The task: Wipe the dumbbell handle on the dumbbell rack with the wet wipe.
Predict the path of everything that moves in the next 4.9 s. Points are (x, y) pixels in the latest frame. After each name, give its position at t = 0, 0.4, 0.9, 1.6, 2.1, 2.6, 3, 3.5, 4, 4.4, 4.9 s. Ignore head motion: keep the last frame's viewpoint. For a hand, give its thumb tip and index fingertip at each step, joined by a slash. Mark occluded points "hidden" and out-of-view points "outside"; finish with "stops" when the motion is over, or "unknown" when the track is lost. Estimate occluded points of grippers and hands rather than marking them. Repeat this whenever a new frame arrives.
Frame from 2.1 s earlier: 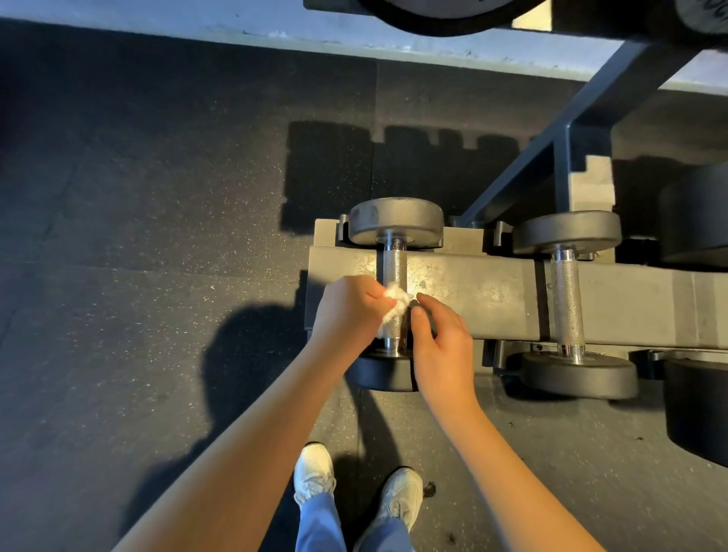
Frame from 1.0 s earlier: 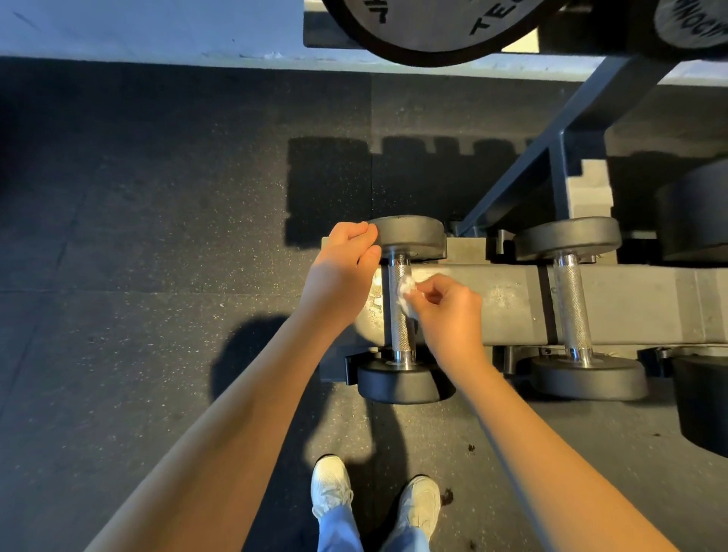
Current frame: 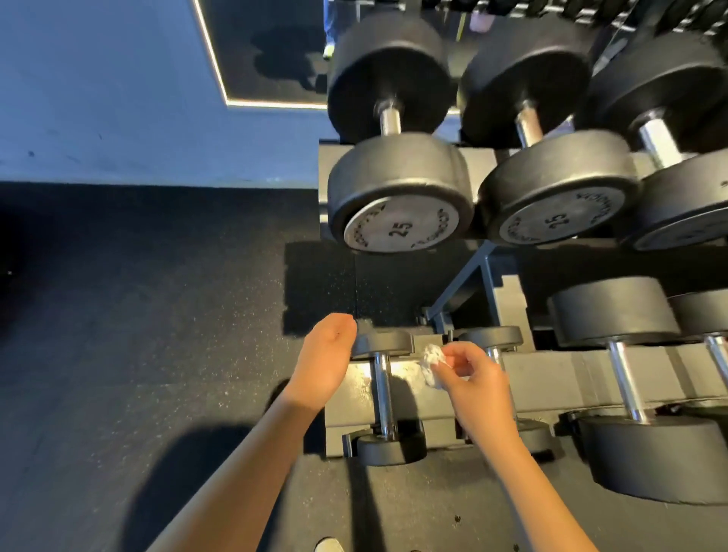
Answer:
white wet wipe: (432, 364) (479, 225) (470, 117) (410, 121) (389, 115) (400, 114) (402, 124) (396, 122) (396, 130) (393, 113) (391, 135)
left hand: (352, 323)/(355, 330) (355, 167)/(354, 153) (381, 120)/(388, 142) (359, 119)/(369, 111) (364, 114)/(360, 118) (361, 116)/(359, 119) (356, 118)/(357, 121) (355, 117)/(358, 123) (352, 118)/(355, 122) (351, 117)/(356, 122) (354, 118)/(362, 117)
right hand: (432, 362)/(434, 352) (482, 215)/(487, 206) (470, 102)/(472, 103) (414, 112)/(414, 107) (392, 107)/(394, 110) (404, 116)/(405, 113) (409, 122)/(403, 128) (402, 121)/(403, 133) (400, 135)/(396, 132) (398, 116)/(395, 118) (396, 136)/(394, 134)

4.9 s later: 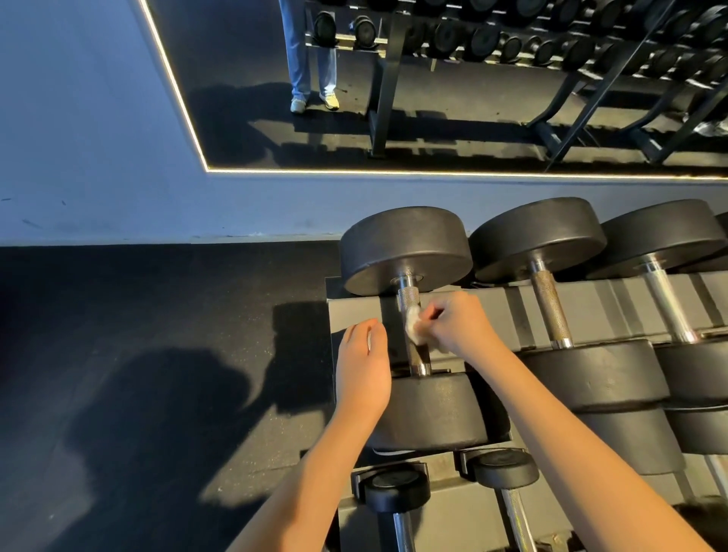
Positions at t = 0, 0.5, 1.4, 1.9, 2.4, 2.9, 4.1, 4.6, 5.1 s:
white wet wipe: (414, 324) (424, 357) (418, 323) (414, 326) (411, 301) (423, 320) (402, 292) (402, 300) (402, 311)
left hand: (378, 322)/(385, 316) (380, 324)/(380, 312) (376, 318)/(389, 324) (379, 320)/(389, 317) (377, 319)/(388, 325) (398, 326)/(405, 312) (402, 289)/(403, 290) (402, 299)/(404, 294) (404, 308)/(403, 300)
right hand: (418, 324)/(418, 325) (432, 358)/(428, 354) (423, 323)/(420, 322) (416, 324)/(414, 326) (417, 304)/(413, 307) (427, 317)/(424, 312) (455, 317)/(448, 313) (457, 322)/(451, 318) (436, 346)/(437, 315)

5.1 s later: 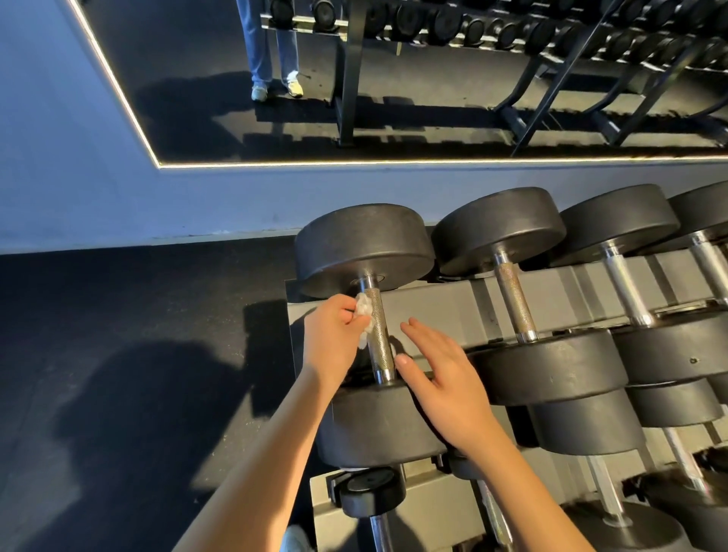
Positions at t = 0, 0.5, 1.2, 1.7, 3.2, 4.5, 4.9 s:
white wet wipe: (363, 314) (369, 352) (371, 349) (361, 317) (382, 344) (381, 302) (390, 351)
left hand: (365, 312)/(364, 302) (372, 343)/(372, 339) (378, 339)/(373, 338) (362, 308)/(364, 309) (377, 333)/(378, 329) (347, 267)/(340, 231) (344, 268)/(341, 234)
right hand: (394, 355)/(397, 318) (415, 344)/(412, 323) (420, 342)/(417, 326) (421, 342)/(416, 328) (405, 342)/(401, 319) (390, 298)/(386, 297) (393, 352)/(391, 345)

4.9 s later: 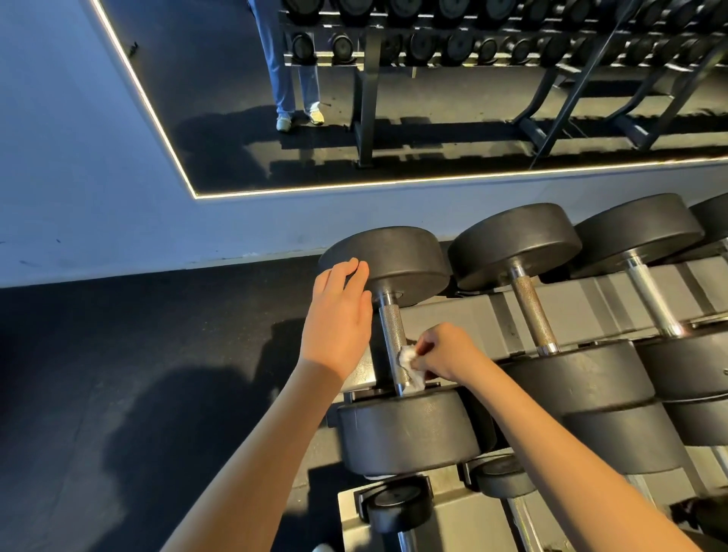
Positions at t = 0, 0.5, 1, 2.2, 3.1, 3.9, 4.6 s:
white wet wipe: (411, 364) (401, 313) (403, 359) (543, 307) (531, 300) (527, 281) (541, 318)
left hand: (363, 287)/(360, 255) (364, 290)/(360, 255) (365, 290)/(362, 256) (522, 353)/(496, 326) (511, 271)/(500, 232) stops
right hand: (413, 365)/(412, 358) (404, 309)/(398, 311) (405, 362)/(406, 359) (550, 309)/(552, 303) (537, 299)/(542, 298) (530, 282)/(534, 281) (544, 318)/(551, 312)

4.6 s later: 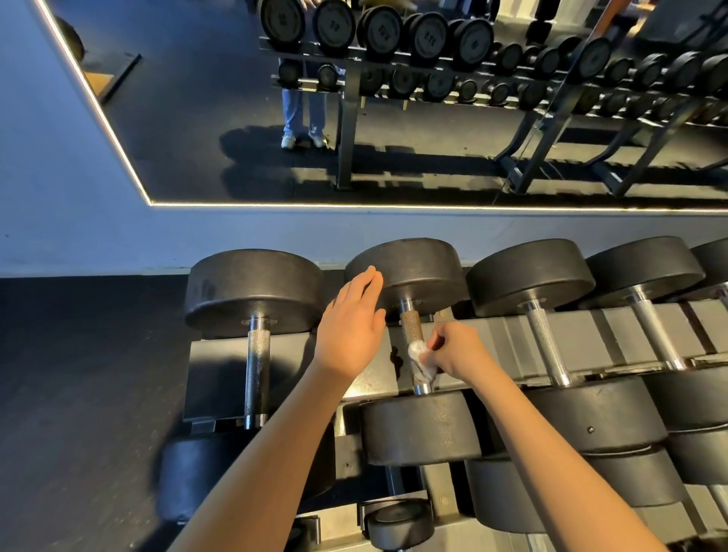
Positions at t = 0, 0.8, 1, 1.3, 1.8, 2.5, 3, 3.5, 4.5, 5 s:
white wet wipe: (420, 356) (415, 324) (414, 324) (415, 313) (414, 320) (419, 377) (420, 365) (418, 349) (420, 355) (400, 336)
left hand: (380, 304)/(377, 265) (376, 304)/(376, 265) (375, 305)/(375, 265) (375, 304)/(375, 264) (375, 306)/(375, 265) (375, 308)/(374, 267) (377, 309)/(375, 267) (378, 310)/(375, 267) (389, 338)/(395, 331) (395, 332)/(398, 330)
right hand: (424, 357)/(428, 351) (418, 332)/(421, 329) (421, 330)/(422, 327) (418, 318)/(417, 314) (418, 327)/(418, 323) (427, 381)/(425, 371) (426, 369)/(426, 360) (419, 353)/(424, 346) (430, 357)/(427, 355) (438, 351)/(434, 335)

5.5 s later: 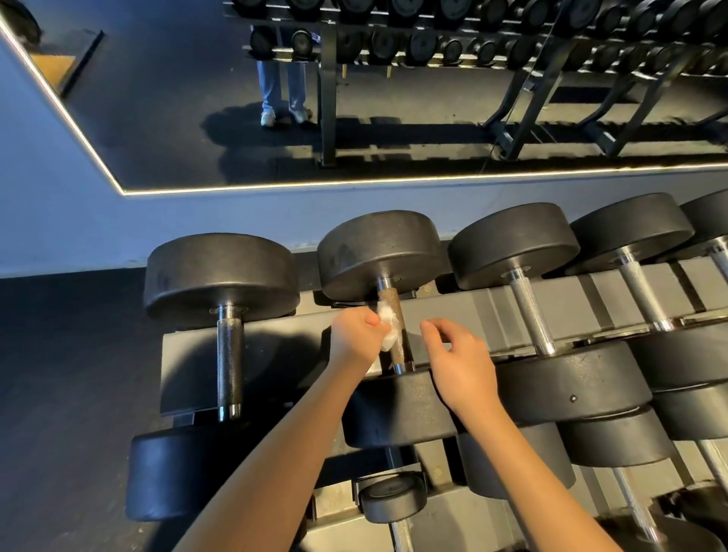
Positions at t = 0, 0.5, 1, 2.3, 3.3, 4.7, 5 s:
white wet wipe: (388, 324) (387, 324) (384, 320) (396, 344) (378, 549) (394, 531) outside
left hand: (384, 323)/(382, 333) (382, 316)/(382, 323) (381, 311)/(380, 324) (400, 336)/(388, 342) (378, 539)/(376, 546) (394, 523)/(395, 534) (398, 550)/outside
right hand: (427, 321)/(422, 319) (427, 320)/(420, 323) (430, 321)/(422, 330) (444, 324)/(434, 343) (453, 541)/(455, 499) outside outside

